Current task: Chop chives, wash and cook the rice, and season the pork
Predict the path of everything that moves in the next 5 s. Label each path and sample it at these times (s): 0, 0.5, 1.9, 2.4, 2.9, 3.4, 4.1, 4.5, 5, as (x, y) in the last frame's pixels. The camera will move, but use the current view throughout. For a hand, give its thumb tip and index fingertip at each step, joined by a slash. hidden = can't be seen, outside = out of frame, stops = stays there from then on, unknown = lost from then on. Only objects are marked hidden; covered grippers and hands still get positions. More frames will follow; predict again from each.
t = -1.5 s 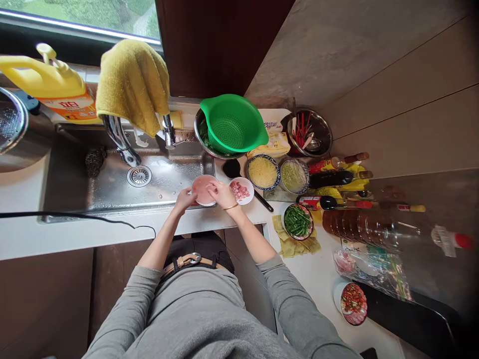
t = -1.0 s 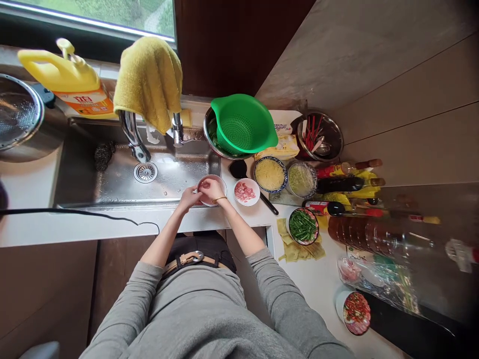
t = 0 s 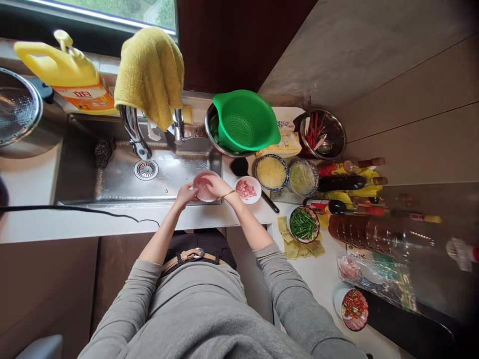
small white rinsing bowl: (207, 185) (190, 182) (187, 181) (192, 181) (196, 181) (197, 183) stops
left hand: (199, 191)/(201, 187) (182, 189)/(182, 186) (178, 190)/(179, 187) (181, 189)/(183, 186) (184, 188)/(186, 186) stops
right hand: (206, 184)/(198, 180) (207, 174)/(203, 169) (190, 181)/(188, 179) (213, 176)/(214, 174) (248, 195)/(244, 182) (210, 185)/(203, 179) (200, 181)/(200, 183) (241, 193)/(243, 189) (208, 191)/(206, 186)

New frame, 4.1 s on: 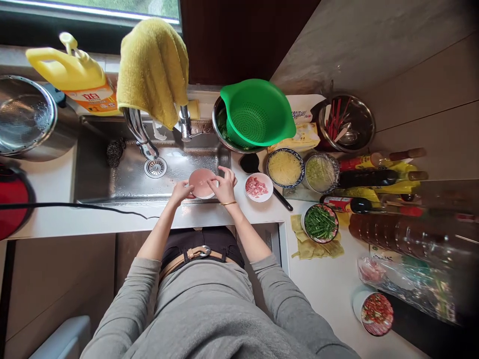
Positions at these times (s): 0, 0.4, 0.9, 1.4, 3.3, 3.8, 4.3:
small white rinsing bowl: (202, 183) (203, 182) (205, 184) (201, 185) (164, 182) (159, 182) (159, 182)
left hand: (193, 190)/(193, 188) (192, 189)/(195, 186) (194, 190)/(196, 188) (192, 191)/(195, 188) (167, 182)/(166, 173) (159, 155)/(167, 159) (181, 163)/(179, 166)
right hand: (208, 180)/(208, 182) (251, 191)/(253, 187) (216, 189)/(214, 184) (203, 187)/(201, 188) unknown

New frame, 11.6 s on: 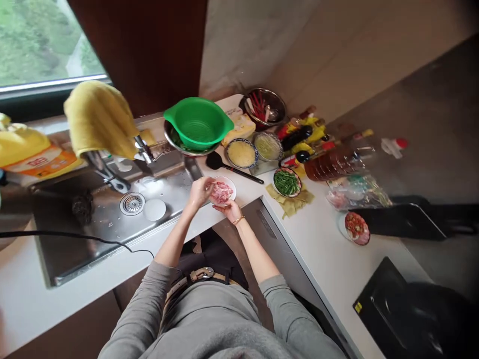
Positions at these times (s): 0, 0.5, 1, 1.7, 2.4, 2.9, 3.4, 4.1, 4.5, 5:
white bowl of sliced pork: (222, 191) (246, 191) (247, 187) stops
dark sauce bottle with red cap: (298, 159) (298, 159) (298, 159) (301, 158) (307, 155) (286, 191) (278, 217) (275, 219) (275, 215) (278, 196)
left hand: (213, 184)/(216, 182) (245, 195)/(247, 193) (246, 191)/(244, 183) (253, 182)/(247, 184) (264, 170)/(263, 171) (323, 164)/(313, 164) (269, 200)/(267, 202) (260, 198)/(259, 203) (265, 193)/(264, 193) (295, 168)/(293, 162)
right hand: (225, 204)/(221, 196) (253, 199)/(249, 190) (252, 191)/(253, 188) (311, 152)/(317, 152) (330, 138)/(320, 142) (284, 175)/(284, 179) (262, 201)/(260, 203) (257, 201)/(257, 204) (259, 197)/(258, 200) (277, 178)/(279, 183)

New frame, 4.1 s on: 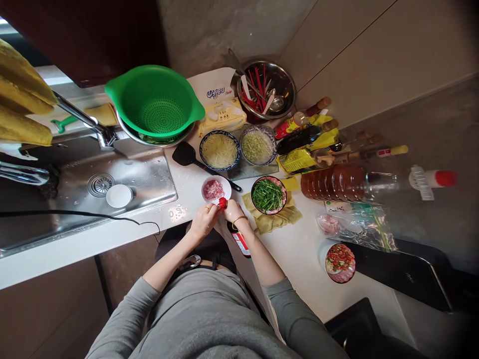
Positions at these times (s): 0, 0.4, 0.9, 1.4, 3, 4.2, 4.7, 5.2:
dark sauce bottle with red cap: (237, 231) (236, 228) (242, 210) (308, 163) (299, 166) stops
dark sauce bottle with brown cap: (338, 147) (338, 147) (338, 147) (338, 147) hidden (180, 200) (172, 203) (172, 204)
left hand: (218, 209)/(217, 213) (220, 205)/(221, 204) (256, 185)/(260, 174) (244, 163)/(238, 163) (231, 163)/(226, 165) (184, 208)/(184, 189) (179, 209)/(184, 191) (179, 209)/(183, 190)
right hand: (219, 209)/(219, 212) (220, 206)/(219, 209) (236, 191)/(237, 198) (340, 143)/(324, 156) unknown

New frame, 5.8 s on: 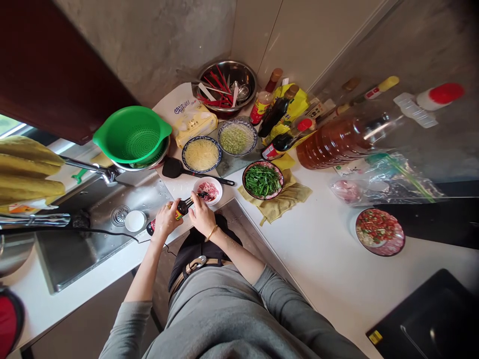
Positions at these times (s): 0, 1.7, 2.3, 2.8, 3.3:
dark sauce bottle with brown cap: (172, 214) hidden (327, 90) (321, 95) (323, 92)
left hand: (178, 217)/(180, 199) (244, 127)/(243, 115) (231, 134)/(231, 130) (245, 128)/(245, 130) (204, 143)/(206, 144)

